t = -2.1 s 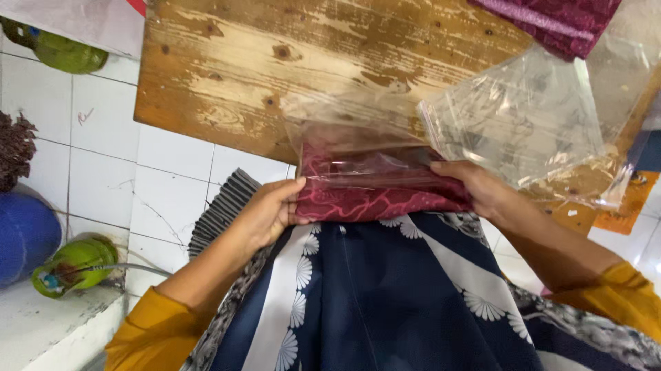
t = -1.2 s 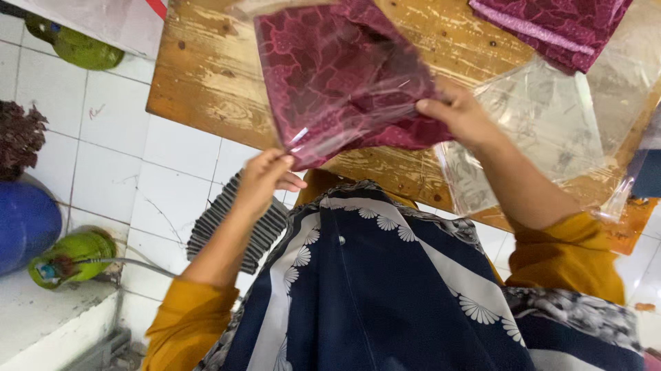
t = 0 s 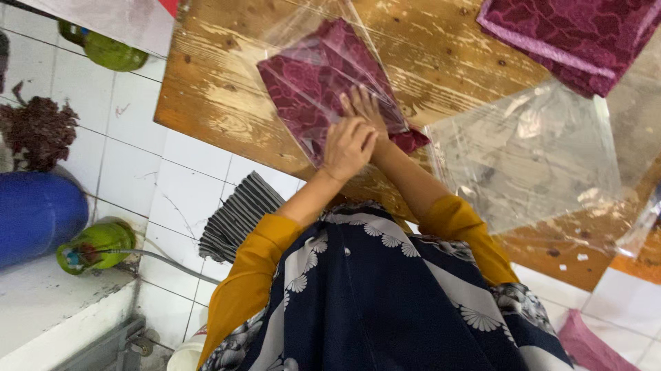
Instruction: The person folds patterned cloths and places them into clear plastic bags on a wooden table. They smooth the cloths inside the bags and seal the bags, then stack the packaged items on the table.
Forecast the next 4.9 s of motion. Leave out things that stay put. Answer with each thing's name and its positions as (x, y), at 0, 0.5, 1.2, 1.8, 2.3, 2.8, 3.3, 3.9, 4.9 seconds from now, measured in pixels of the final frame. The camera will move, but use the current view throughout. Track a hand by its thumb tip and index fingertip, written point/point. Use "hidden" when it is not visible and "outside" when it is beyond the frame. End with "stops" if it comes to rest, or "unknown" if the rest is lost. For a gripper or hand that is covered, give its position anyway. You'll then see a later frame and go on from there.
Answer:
folded maroon patterned cloth: (328, 91) (328, 88) (331, 80) (344, 99) (334, 85) (340, 90) (343, 86) (352, 105) (341, 58)
clear plastic bag: (324, 80) (325, 78) (329, 70) (345, 89) (332, 75) (334, 81) (338, 77) (346, 94) (338, 51)
left hand: (377, 135)/(371, 131) (388, 133)/(382, 130) (390, 138)/(387, 131) (324, 26)/(333, 12) (282, 14)/(283, 6) (321, 161)/(315, 155) (321, 156)/(315, 149) (230, 107)/(246, 109) (340, 174)/(347, 164)
right hand: (348, 125)/(349, 100) (351, 101)/(350, 78) (335, 62)/(337, 34) (328, 84)/(323, 57) (326, 89)/(331, 56) (315, 123)/(313, 89) (397, 140)/(394, 135) (446, 53)/(449, 72) (299, 111)/(303, 97)

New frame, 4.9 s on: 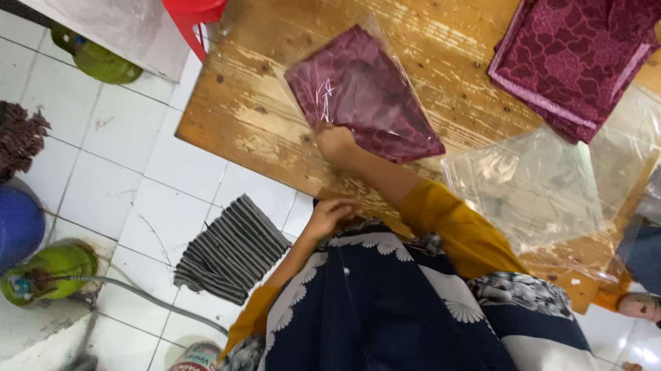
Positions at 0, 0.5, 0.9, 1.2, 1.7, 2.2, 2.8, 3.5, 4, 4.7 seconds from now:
folded maroon patterned cloth: (362, 98) (346, 94) (355, 112) (351, 100) (342, 93) (352, 116) (356, 126) (361, 135) (355, 129) (345, 115)
clear plastic bag: (359, 91) (346, 84) (353, 108) (350, 97) (341, 88) (351, 112) (356, 123) (358, 130) (351, 123) (344, 113)
left hand: (346, 204)/(352, 195) (313, 146)/(277, 126) (343, 177)/(344, 168) (339, 149)/(337, 146) (338, 167)/(333, 160) (303, 109)/(300, 100) (299, 102)/(296, 89) (301, 105)/(302, 93) (328, 111)/(330, 95) (293, 145)/(288, 135)
right hand: (316, 141)/(320, 127) (419, 94)/(422, 74) (399, 158)/(401, 149) (355, 179)/(348, 162) (312, 83)/(328, 58) (313, 133)/(327, 105) (329, 130)/(340, 105) (322, 134)/(329, 106) (351, 157)/(369, 131) (317, 141)/(331, 115)

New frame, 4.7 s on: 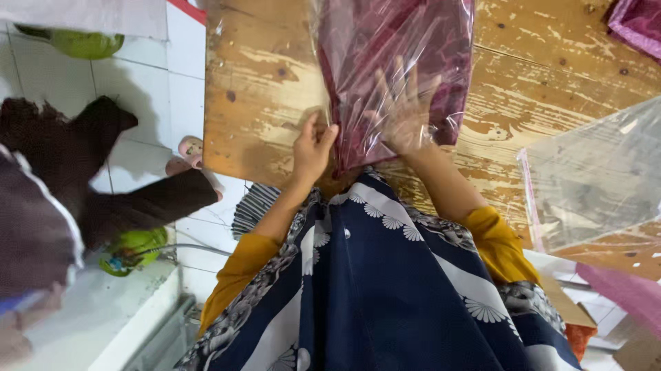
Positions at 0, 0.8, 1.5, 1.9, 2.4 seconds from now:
folded maroon patterned cloth: (395, 70) (396, 60) (388, 69) (388, 70) (381, 72)
clear plastic bag: (393, 67) (393, 53) (383, 66) (384, 67) (376, 70)
left hand: (331, 122)/(321, 107) (380, 144)/(382, 126) (319, 94)/(317, 78) (314, 90)/(315, 76) (314, 89)/(309, 75)
right hand: (361, 114)/(376, 74) (365, 96)/(362, 61) (324, 101)/(324, 57) (322, 97)/(324, 50) (340, 125)/(349, 77)

